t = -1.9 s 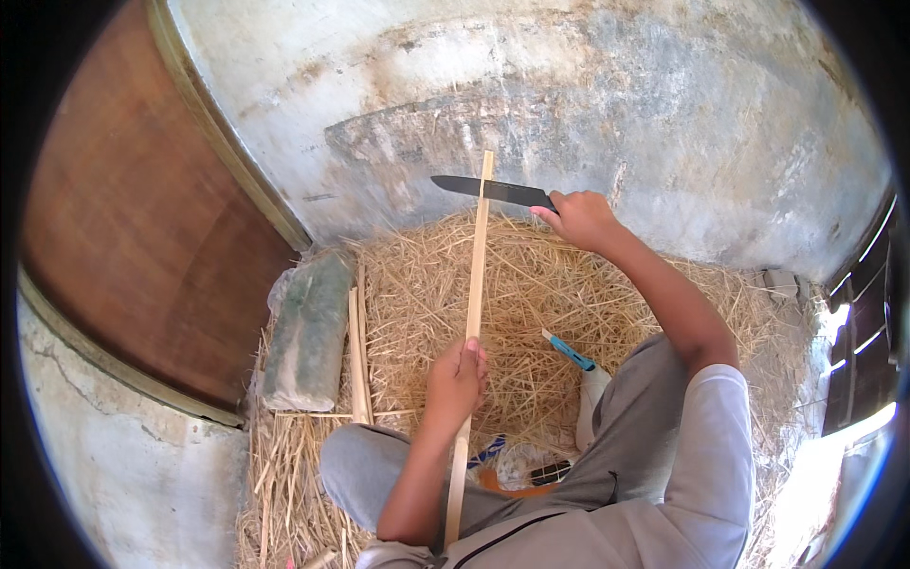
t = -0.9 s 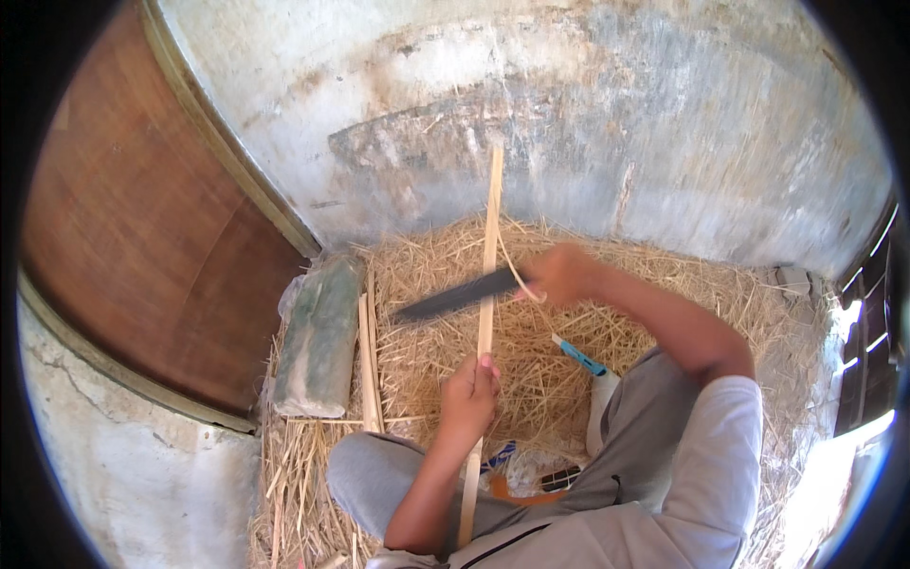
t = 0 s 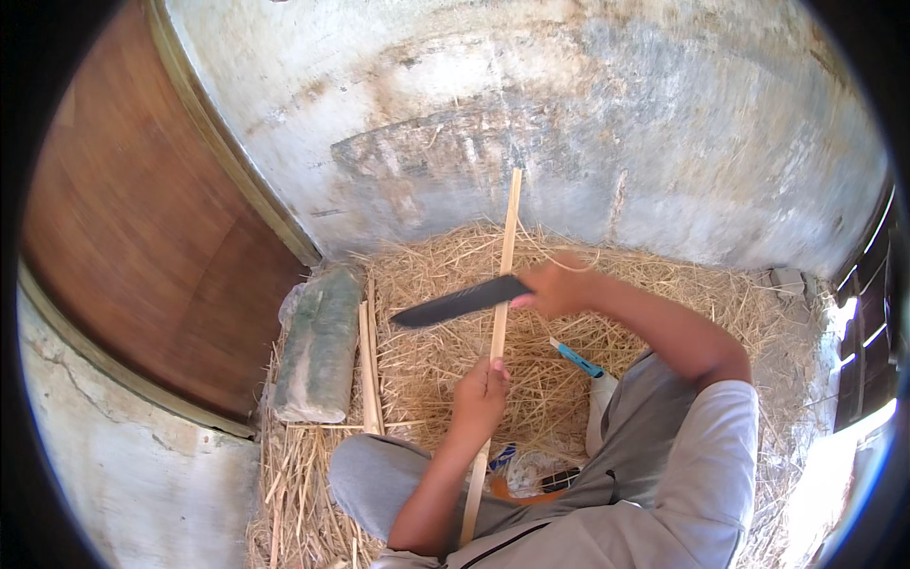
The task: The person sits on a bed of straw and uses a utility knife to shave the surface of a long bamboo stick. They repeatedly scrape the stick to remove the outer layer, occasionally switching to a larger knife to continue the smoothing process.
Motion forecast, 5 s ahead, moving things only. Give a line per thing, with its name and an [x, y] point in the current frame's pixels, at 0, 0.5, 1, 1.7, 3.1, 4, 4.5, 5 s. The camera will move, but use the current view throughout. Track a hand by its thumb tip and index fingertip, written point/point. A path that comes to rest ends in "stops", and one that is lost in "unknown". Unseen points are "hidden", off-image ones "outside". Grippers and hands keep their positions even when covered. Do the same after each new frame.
long flat bamboo strip: [498, 353] [520, 349] [522, 348] [474, 350] [488, 340] [502, 341] stops
large black knife: [491, 293] [621, 229] [581, 297] stops
blue utility knife: [577, 358] [577, 358] [577, 358] hidden [514, 286] [535, 249] stops
left hand: [499, 363]/[505, 381] [519, 365]/[525, 388] [516, 361]/[529, 384] [476, 348]/[477, 361] [487, 329]/[495, 358] [501, 342]/[505, 374] stops
right hand: [514, 305]/[524, 280] [625, 231]/[647, 254] [611, 282]/[623, 278] [579, 338]/[578, 336] [512, 294]/[529, 292] [534, 256]/[550, 263] [545, 248]/[557, 255] [538, 257]/[554, 257]

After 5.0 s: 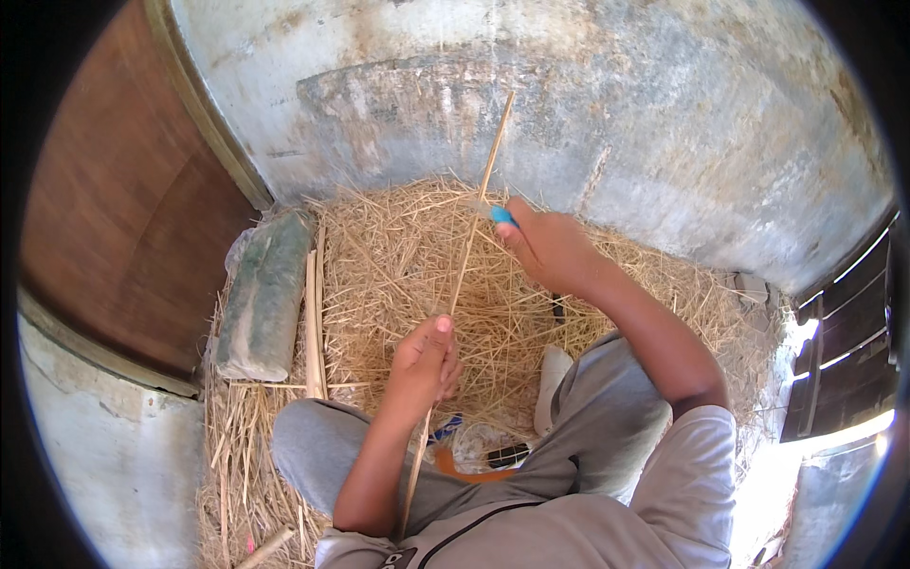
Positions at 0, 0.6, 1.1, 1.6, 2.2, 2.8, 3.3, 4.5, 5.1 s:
long flat bamboo strip: [451, 313] [466, 328] [478, 322] [480, 330] [489, 328] [495, 340] [467, 314] [473, 319] [497, 337]
blue utility knife: [509, 218] [537, 192] [540, 219] [539, 200] [545, 211] [562, 190] [505, 245] [513, 236] [552, 195]
left hand: [444, 316]/[448, 350] [463, 327]/[463, 360] [491, 345]/[478, 366] [489, 357]/[480, 376] [490, 358]/[485, 379] [500, 367]/[488, 387] [470, 348]/[466, 372] [472, 353]/[468, 375] [493, 365]/[493, 392]
right hand: [501, 225]/[518, 227] [529, 196]/[544, 204] [533, 215]/[542, 218] [538, 203]/[545, 207] [534, 207]/[542, 207] [555, 194]/[565, 203] [506, 245]/[507, 233] [510, 240]/[517, 238] [556, 199]/[562, 206]

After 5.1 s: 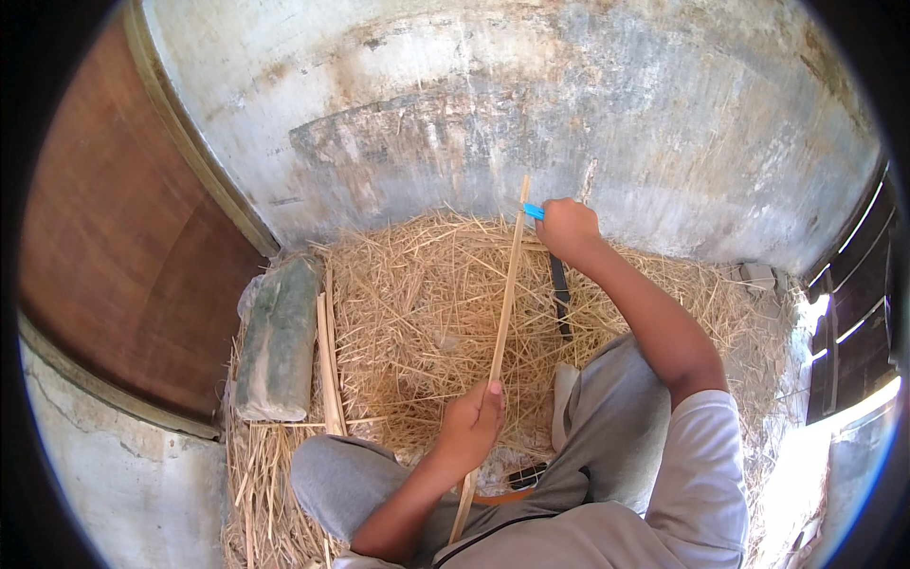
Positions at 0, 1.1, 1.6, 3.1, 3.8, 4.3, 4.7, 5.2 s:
long flat bamboo strip: [499, 358] [464, 358] [473, 370] [461, 367] [459, 366] [458, 369] [459, 356] [469, 355]
blue utility knife: [542, 215] [496, 281] [508, 270] [493, 279] [497, 287] [497, 255] [496, 236] [512, 236]
left hand: [498, 385]/[501, 411] [469, 370]/[464, 392] [479, 378]/[477, 396] [466, 371]/[462, 391] [469, 368]/[464, 389] [466, 371]/[460, 391] [460, 372]/[461, 395] [474, 364]/[469, 386]
right hand: [545, 219]/[553, 224] [501, 283]/[506, 281] [512, 280]/[523, 282] [503, 286]/[507, 287] [498, 290]/[510, 291] [504, 263]/[512, 265] [494, 247]/[505, 251] [519, 244]/[524, 249]

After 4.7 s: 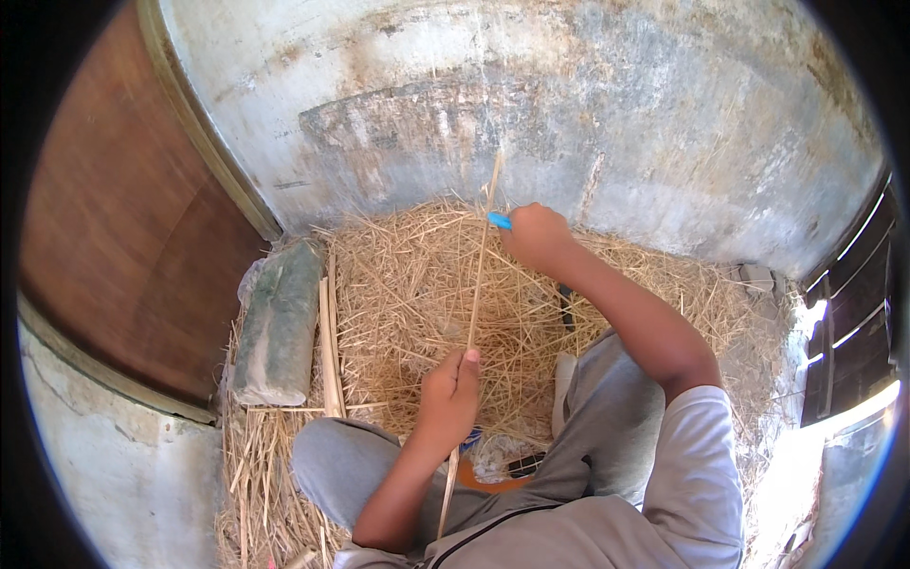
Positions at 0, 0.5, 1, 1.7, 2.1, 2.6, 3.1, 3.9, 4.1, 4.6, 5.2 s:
long flat bamboo strip: [471, 339] [481, 338] [504, 349] [502, 328] [499, 333] [496, 337] [534, 334] [496, 323] [496, 328] [516, 340] [503, 325]
blue utility knife: [509, 223] [524, 225] [552, 196] [585, 202] [536, 233] [531, 215] [620, 208] [562, 211] [536, 225] [558, 179] [583, 204]
left hand: [472, 354]/[471, 377] [486, 346]/[479, 369] [509, 357]/[502, 377] [502, 338]/[514, 361] [500, 343]/[504, 365] [499, 348]/[497, 365] [522, 377]/[515, 400] [499, 341]/[493, 367] [501, 344]/[493, 370] [523, 365]/[515, 389] [513, 344]/[507, 368]
right hand: [507, 234]/[517, 239] [531, 233]/[535, 238] [557, 207]/[558, 211] [573, 204]/[581, 212] [546, 238]/[549, 239] [547, 221]/[545, 221] [619, 214]/[621, 218] [547, 213]/[552, 221] [537, 227]/[538, 227] [566, 187]/[566, 190] [572, 203]/[575, 209]

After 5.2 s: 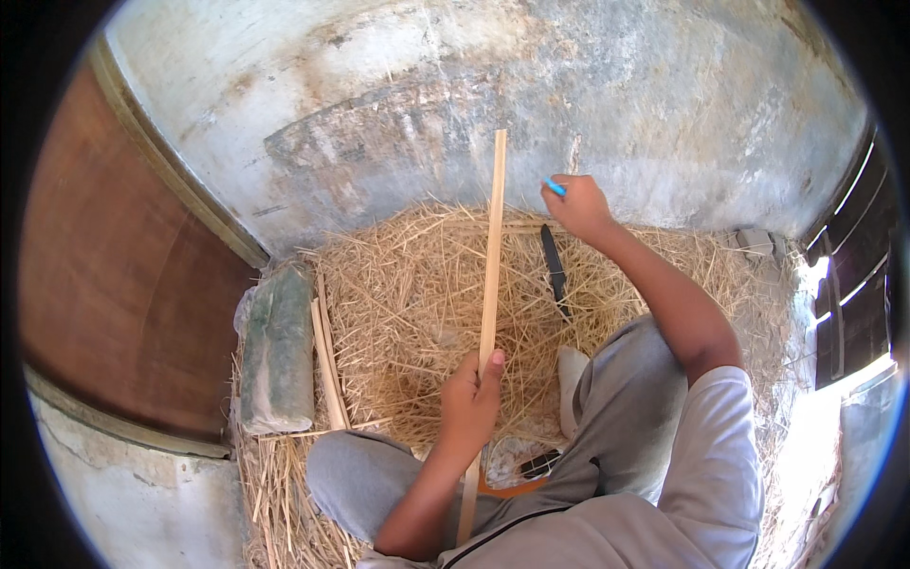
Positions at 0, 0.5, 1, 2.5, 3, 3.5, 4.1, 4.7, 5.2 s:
long flat bamboo strip: [488, 336] [486, 336] [488, 332] [453, 310] [437, 310] [468, 316] [478, 322] [442, 333] [434, 338]
blue utility knife: [560, 192] [523, 199] [525, 155] [479, 228] [456, 239] [486, 174] [550, 163] [451, 266] [454, 256]
left hand: [500, 355]/[498, 379] [499, 354]/[496, 378] [499, 355]/[496, 378] [460, 294]/[466, 326] [438, 285]/[446, 317] [470, 294]/[479, 327] [485, 318]/[498, 323] [434, 309]/[450, 305] [428, 303]/[441, 310]
right hand: [549, 193]/[553, 199] [527, 201]/[527, 201] [530, 162]/[530, 161] [482, 229]/[491, 232] [463, 236]/[468, 238] [494, 182]/[496, 183] [545, 172]/[551, 181] [465, 272]/[471, 272] [462, 254]/[469, 255]

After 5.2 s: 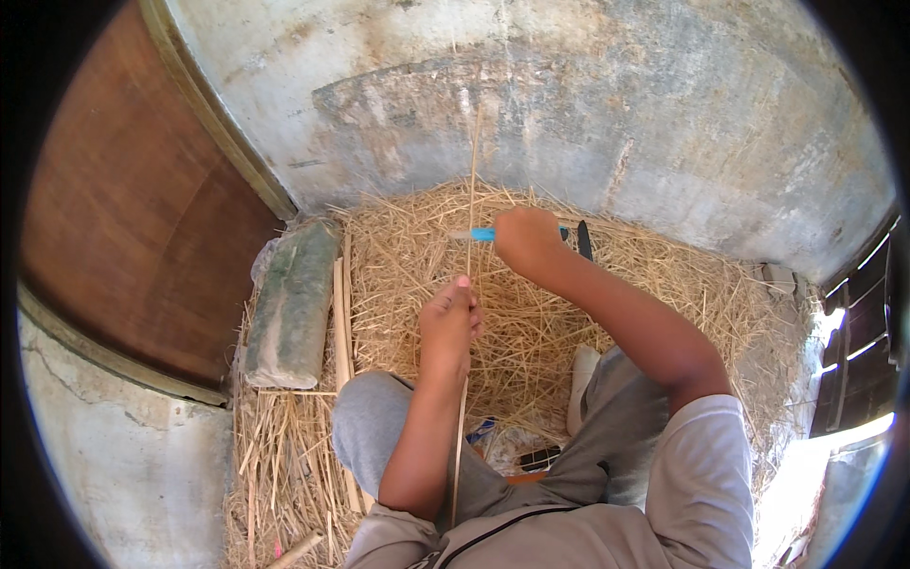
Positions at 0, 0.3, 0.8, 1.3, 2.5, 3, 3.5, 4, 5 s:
long flat bamboo strip: [466, 313] [469, 309] [520, 323] [478, 309] [517, 309] [491, 301] [515, 308] [531, 314] [513, 298]
blue utility knife: [496, 235] [495, 218] [583, 155] [513, 226] [631, 173] [595, 169] [595, 156] [600, 155] [580, 168]
left hand: [467, 277]/[478, 287] [467, 279]/[464, 282] [522, 309]/[517, 314] [479, 290]/[475, 296] [522, 321]/[509, 320] [493, 305]/[492, 307] [518, 310]/[524, 322] [535, 316]/[542, 331] [516, 302]/[520, 318]
right hand: [505, 234]/[511, 237] [506, 220]/[507, 222] [583, 169]/[584, 170] [529, 233]/[531, 234] [630, 187]/[629, 186] [585, 172]/[593, 183] [572, 139]/[571, 130] [581, 127]/[576, 140] [550, 154]/[558, 160]

